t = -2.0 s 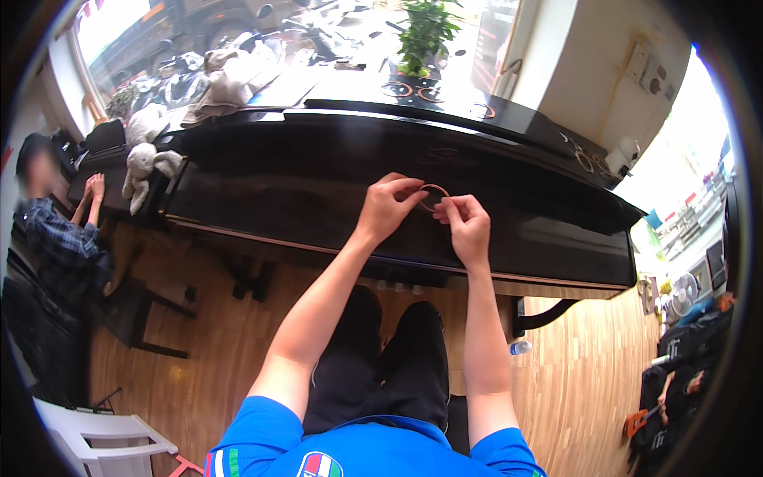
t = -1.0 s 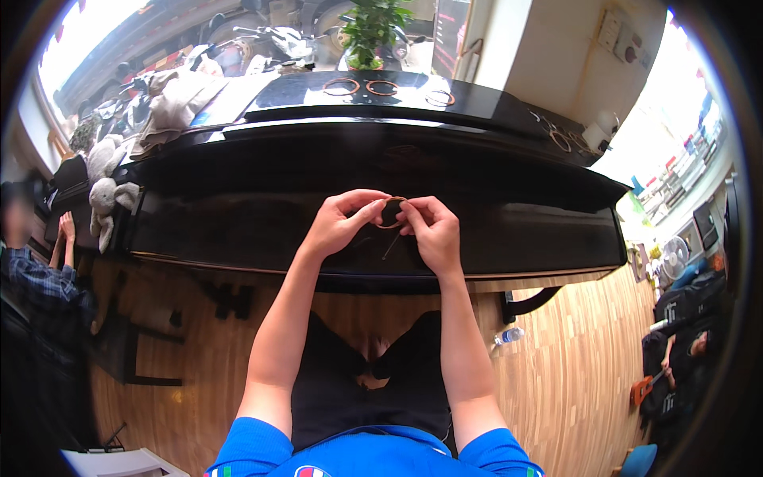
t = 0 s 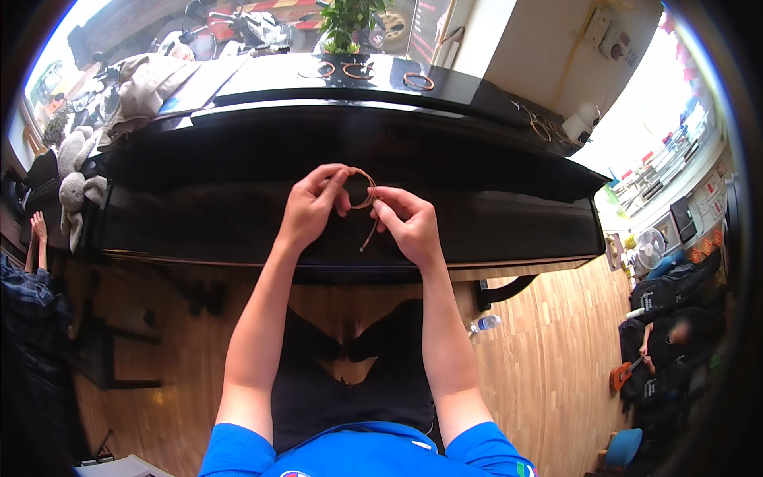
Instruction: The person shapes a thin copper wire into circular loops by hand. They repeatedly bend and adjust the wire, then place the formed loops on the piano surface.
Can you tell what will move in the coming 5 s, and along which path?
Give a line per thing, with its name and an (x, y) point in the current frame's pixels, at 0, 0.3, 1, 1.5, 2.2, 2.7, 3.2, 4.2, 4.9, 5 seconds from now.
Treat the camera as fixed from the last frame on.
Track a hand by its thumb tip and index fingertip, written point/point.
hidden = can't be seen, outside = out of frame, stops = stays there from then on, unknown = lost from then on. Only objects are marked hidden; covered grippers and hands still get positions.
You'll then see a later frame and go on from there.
thin copper wire: (356, 188) (357, 182) (369, 199) (371, 193) (366, 193) (358, 204) (358, 185) (362, 190) (368, 201) (367, 203)
left hand: (345, 175)/(353, 173) (342, 171)/(350, 171) (362, 202)/(360, 174) (362, 204)/(368, 195) (359, 203)/(359, 185) (351, 191)/(360, 185) (341, 180)/(348, 173) (348, 186)/(364, 180) (357, 191)/(363, 189) (357, 191)/(362, 189)
right hand: (378, 202)/(371, 194) (382, 198)/(377, 193) (386, 198)/(378, 183) (381, 191)/(383, 167) (382, 191)/(380, 176) (358, 220)/(364, 215) (374, 198)/(364, 193) (371, 206)/(367, 190) (383, 197)/(374, 193) (381, 201)/(372, 193)

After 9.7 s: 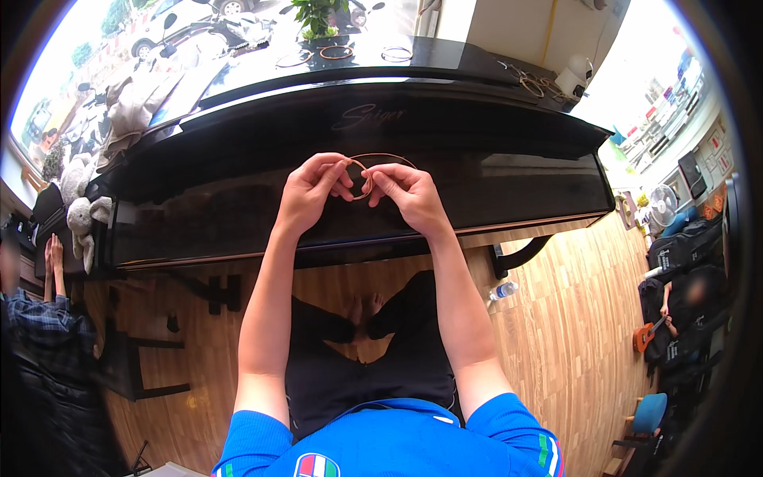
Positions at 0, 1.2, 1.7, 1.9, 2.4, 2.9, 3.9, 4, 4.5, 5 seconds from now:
right hand: (375, 178)/(364, 175) (374, 181)/(364, 176) (374, 183)/(364, 176) (374, 183)/(364, 178) (374, 183)/(365, 176) (375, 184)/(368, 175) (373, 181)/(367, 176) (374, 181)/(369, 175) (397, 163)/(391, 150) (376, 177)/(367, 170)

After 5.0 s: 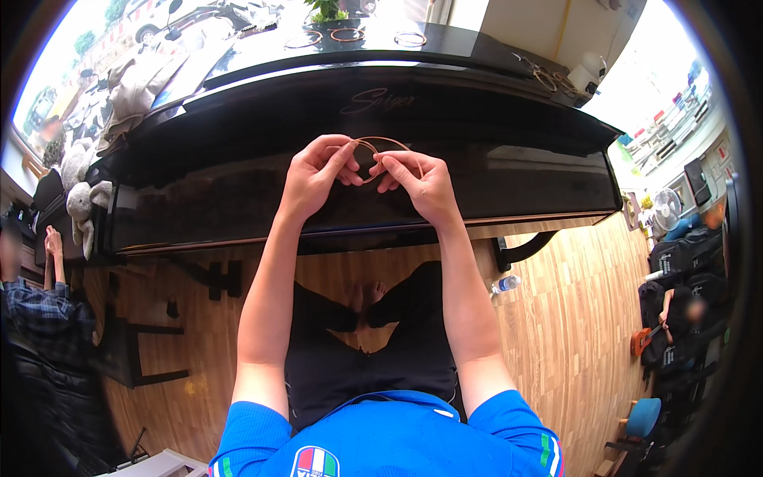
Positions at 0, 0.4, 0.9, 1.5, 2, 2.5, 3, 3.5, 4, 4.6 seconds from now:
thin copper wire: (364, 160) (364, 161) (361, 162) (362, 161) (363, 159) (363, 157) (364, 160) (363, 147) (363, 161) (380, 163)
left hand: (348, 148)/(354, 143) (347, 149)/(354, 144) (345, 147)/(353, 142) (346, 148)/(353, 143) (345, 150)/(355, 143) (345, 148)/(353, 141) (349, 152)/(357, 143) (341, 140)/(348, 139) (348, 148)/(355, 145) (362, 169)/(367, 168)
right hand: (385, 162)/(376, 155) (381, 169)/(373, 156) (378, 176)/(370, 166) (383, 166)/(372, 162) (384, 167)/(374, 157) (384, 166)/(373, 155) (384, 166)/(374, 157) (389, 160)/(383, 154) (379, 172)/(371, 163) (383, 166)/(388, 161)

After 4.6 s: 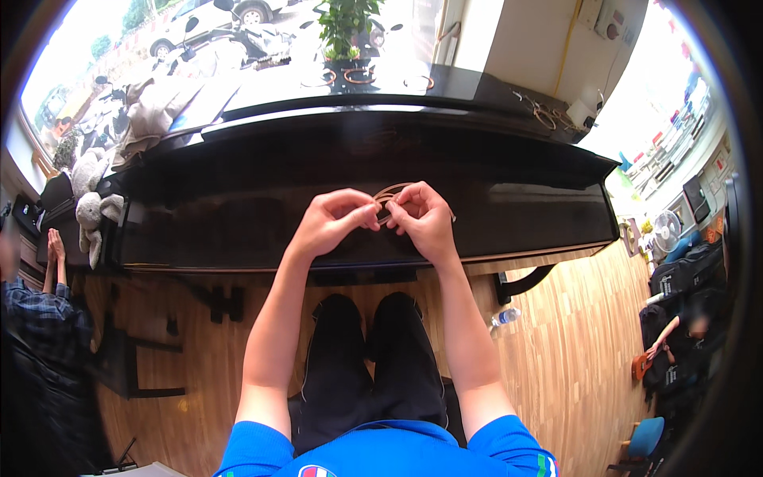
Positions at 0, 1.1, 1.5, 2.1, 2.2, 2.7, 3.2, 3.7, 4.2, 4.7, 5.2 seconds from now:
thin copper wire: (387, 203) (390, 217) (384, 222) (388, 223) (394, 224) (419, 203) (389, 177) (376, 168) (396, 167) (385, 190) (376, 230)
left hand: (371, 208)/(375, 208) (378, 225)/(390, 216) (353, 191)/(371, 202) (366, 212)/(379, 202) (354, 217)/(372, 218) (374, 226)/(387, 208) (375, 202)/(384, 215) (296, 165)/(309, 180) (342, 183)/(353, 177) (328, 182)/(341, 190) (364, 222)/(368, 228)
right hand: (390, 206)/(395, 201) (400, 196)/(393, 194) (395, 206)/(395, 193) (394, 216)/(387, 194) (395, 218)/(385, 191) (416, 202)/(399, 193) (400, 197)/(400, 176) (450, 184)/(427, 195) (415, 196)/(388, 199) (512, 332)/(507, 309) (375, 273)/(391, 230)

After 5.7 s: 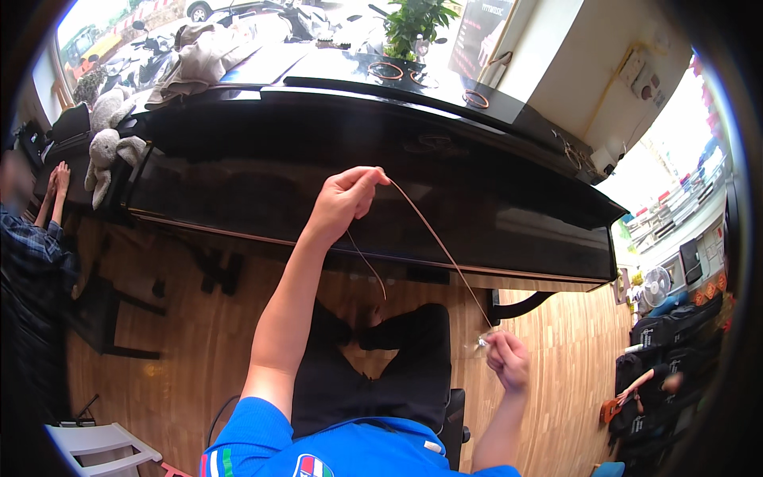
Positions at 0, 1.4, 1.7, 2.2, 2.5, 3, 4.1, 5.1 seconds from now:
thin copper wire: (405, 198) (205, 62) (251, 80) (243, 87) (235, 94) (263, 94) stops
thin copper wire: (476, 99) (476, 99) (476, 99) (476, 99) (476, 99) (476, 99) (474, 100) (424, 178)
left hand: (374, 172)/(386, 183) (176, 104)/(183, 89) (245, 78)/(253, 75) (252, 105)/(246, 90) (264, 106)/(262, 90) (276, 101)/(233, 90) (475, 105)/(473, 97) (408, 184)/(413, 177)
right hand: (500, 338)/(487, 341) (361, 34)/(368, 34) (369, 47)/(367, 33) (347, 135)/(339, 115) (420, 232)/(418, 216) (450, 221)/(453, 209) (444, 227)/(446, 222) (431, 170)/(432, 160)

